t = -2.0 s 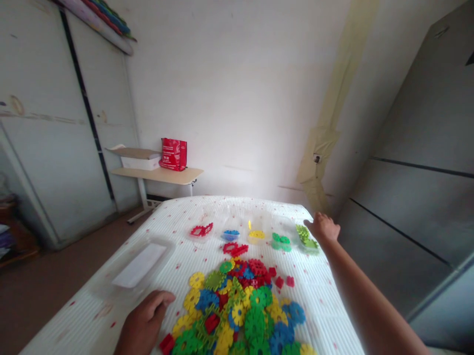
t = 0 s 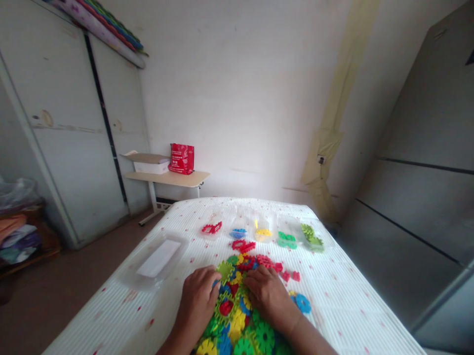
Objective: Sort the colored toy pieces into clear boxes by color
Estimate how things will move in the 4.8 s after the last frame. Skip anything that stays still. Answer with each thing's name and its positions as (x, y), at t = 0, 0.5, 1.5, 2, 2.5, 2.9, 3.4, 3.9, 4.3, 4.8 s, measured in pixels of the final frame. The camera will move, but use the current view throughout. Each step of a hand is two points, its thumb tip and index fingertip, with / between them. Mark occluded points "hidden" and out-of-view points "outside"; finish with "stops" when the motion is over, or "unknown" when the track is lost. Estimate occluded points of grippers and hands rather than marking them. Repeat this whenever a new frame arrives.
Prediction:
lime green toothed piece: (246, 281) (272, 262) hidden hidden hidden hidden hidden hidden hidden hidden
lime green gear piece: (225, 271) (230, 281) (231, 287) (235, 290) (240, 294) (286, 240) (310, 229) hidden hidden hidden
left hand: (216, 284)/(222, 282) (219, 294)/(225, 285) (221, 296)/(225, 281) (222, 302)/(227, 292) (225, 302)/(230, 306) (224, 296)/(225, 297) (224, 298)/(225, 299) (215, 289)/(218, 290) (209, 284)/(211, 286) (210, 284)/(210, 285)
right hand: (248, 290)/(248, 292) (280, 266)/(274, 261) (300, 238)/(299, 244) (248, 318)/(245, 285) (247, 316)/(242, 293) (290, 250)/(291, 241) (309, 226)/(315, 227) (303, 240)/(304, 244) (263, 309)/(251, 305) (228, 323)/(221, 313)

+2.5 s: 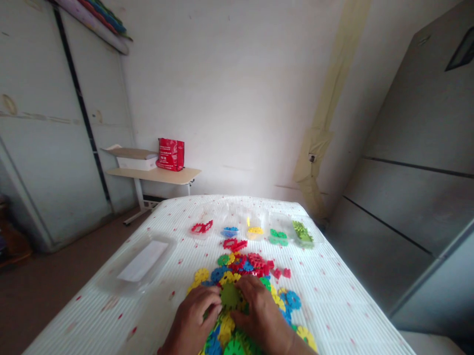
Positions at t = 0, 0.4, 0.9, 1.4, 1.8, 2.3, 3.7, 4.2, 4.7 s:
lime green gear piece: (230, 295) (278, 238) (301, 226) hidden hidden hidden hidden hidden hidden
left hand: (215, 303)/(220, 307) (214, 298)/(215, 299) (214, 299)/(215, 300) (204, 291)/(207, 292) (198, 286)/(201, 288) (199, 286)/(199, 287) (198, 286)/(198, 287) (194, 285)/(197, 287) (192, 284)/(196, 287)
right hand: (238, 316)/(232, 294) (281, 248)/(282, 239) (300, 223)/(306, 224) (294, 238)/(295, 241) (254, 309)/(242, 306) (218, 325)/(211, 315) (294, 257)/(294, 261) (292, 263)/(289, 267) (291, 264)/(288, 267)

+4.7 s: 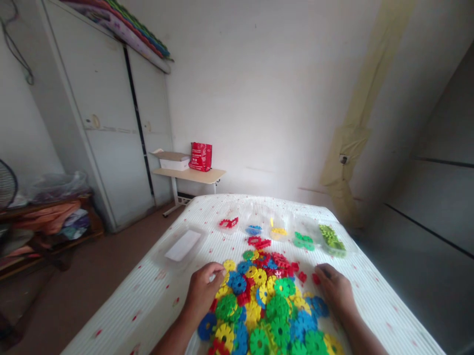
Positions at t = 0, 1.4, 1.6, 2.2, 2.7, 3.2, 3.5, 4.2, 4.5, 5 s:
red toothed frame: (259, 243) (265, 245) (262, 252) (232, 211) (226, 219) (226, 219) (226, 219) hidden hidden hidden
small red square piece: (315, 279) (315, 279) (315, 279) (315, 279) (315, 279) (304, 276) (306, 276) (235, 210) (226, 213) hidden
left hand: (222, 270)/(225, 274) (261, 248)/(262, 247) (257, 256)/(261, 250) (245, 225)/(241, 226) (221, 244)/(223, 245) (205, 278)/(209, 281) (205, 278)/(210, 282) (204, 274)/(210, 278) stops
right hand: (317, 268)/(314, 272) (315, 269)/(313, 275) (315, 270)/(313, 277) (313, 271)/(313, 278) (317, 268)/(313, 273) (305, 277)/(301, 267) (309, 274)/(305, 277) (239, 213)/(236, 209) (229, 214)/(225, 213) (224, 215)/(226, 214)

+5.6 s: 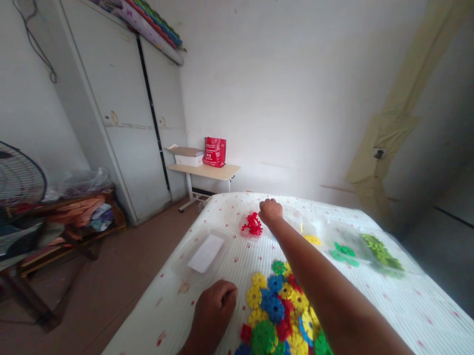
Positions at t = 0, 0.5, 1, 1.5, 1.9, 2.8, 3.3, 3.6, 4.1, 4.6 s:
red gear piece: hidden (301, 280) (301, 280) (301, 271) (299, 267) (295, 260) (255, 221) (260, 221) hidden hidden
left hand: (232, 291)/(237, 297) (234, 295)/(238, 299) (290, 298)/(294, 288) (300, 281)/(303, 280) (337, 291)/(329, 284) (292, 249)/(294, 254) (252, 211)/(250, 210) (257, 208)/(252, 204) (251, 271)/(255, 269) (244, 292)/(247, 290)
right hand: (263, 210)/(262, 209) (340, 260)/(336, 261) (372, 298)/(363, 299) (373, 299)/(365, 302) (373, 299)/(363, 301) (373, 299)/(364, 301) (369, 300)/(362, 303) (370, 301)/(362, 303) (363, 299)/(352, 290) (342, 293)/(344, 296)

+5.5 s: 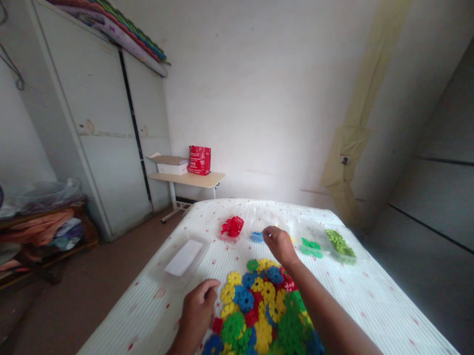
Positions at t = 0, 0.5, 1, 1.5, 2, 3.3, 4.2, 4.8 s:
blue flower disc: (275, 275) (273, 271) (273, 274) (265, 228) (261, 231) stops
yellow flower disc: (267, 265) (267, 265) (267, 265) (267, 265) hidden (288, 277) (283, 256) (285, 239)
right hand: (262, 234)/(259, 235) (274, 280)/(273, 269) (281, 277)/(276, 274) (269, 228)/(269, 222) (274, 263)/(266, 254) (285, 269)/(282, 268) (286, 254)/(285, 249) (274, 257)/(269, 255)

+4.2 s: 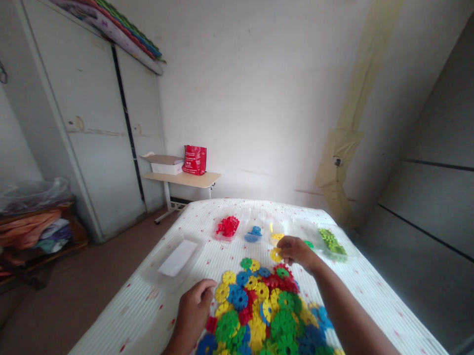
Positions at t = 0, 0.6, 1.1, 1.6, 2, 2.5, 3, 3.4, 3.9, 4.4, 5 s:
yellow flower disc: (277, 254) (279, 237) hidden hidden hidden hidden hidden hidden hidden hidden hidden
green flower disc: (247, 263) (247, 263) (247, 256) (283, 270) (282, 269) (304, 235) (302, 242) hidden hidden hidden hidden
red gear piece: hidden hidden hidden hidden hidden (282, 269) (282, 269) (282, 269) (282, 264) (270, 276) (266, 279)
right hand: (280, 252)/(279, 248) (268, 255)/(263, 253) (253, 259)/(248, 257) (292, 274)/(286, 274) (286, 277)/(284, 270) (308, 235)/(308, 231) (333, 271)/(330, 275) (314, 271)/(312, 275) (290, 265)/(289, 264) (279, 274)/(279, 276) (273, 276)/(274, 276)

